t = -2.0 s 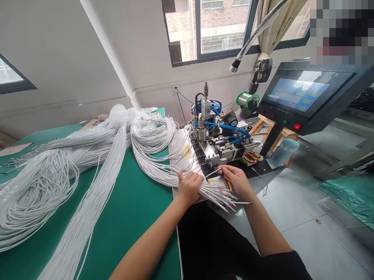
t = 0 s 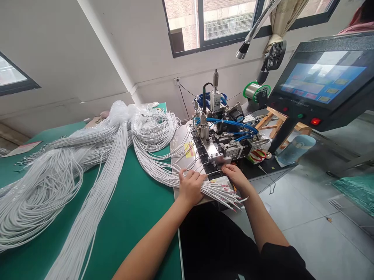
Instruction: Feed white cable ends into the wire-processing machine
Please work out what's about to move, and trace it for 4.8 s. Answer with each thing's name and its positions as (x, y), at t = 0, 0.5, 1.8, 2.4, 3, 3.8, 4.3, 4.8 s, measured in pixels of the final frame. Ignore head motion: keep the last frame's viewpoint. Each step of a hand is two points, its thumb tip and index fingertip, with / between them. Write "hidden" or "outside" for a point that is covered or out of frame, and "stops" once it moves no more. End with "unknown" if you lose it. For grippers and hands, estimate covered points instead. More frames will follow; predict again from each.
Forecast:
white cable: hidden hidden (216, 176) (216, 174) (213, 173) (207, 163) hidden hidden
right hand: (221, 168)/(225, 174) (223, 169)/(225, 175) (226, 170)/(224, 169) (224, 172)/(224, 173) (222, 170)/(225, 174) (230, 176)/(231, 179) (221, 183)/(219, 182) (223, 168)/(221, 168)

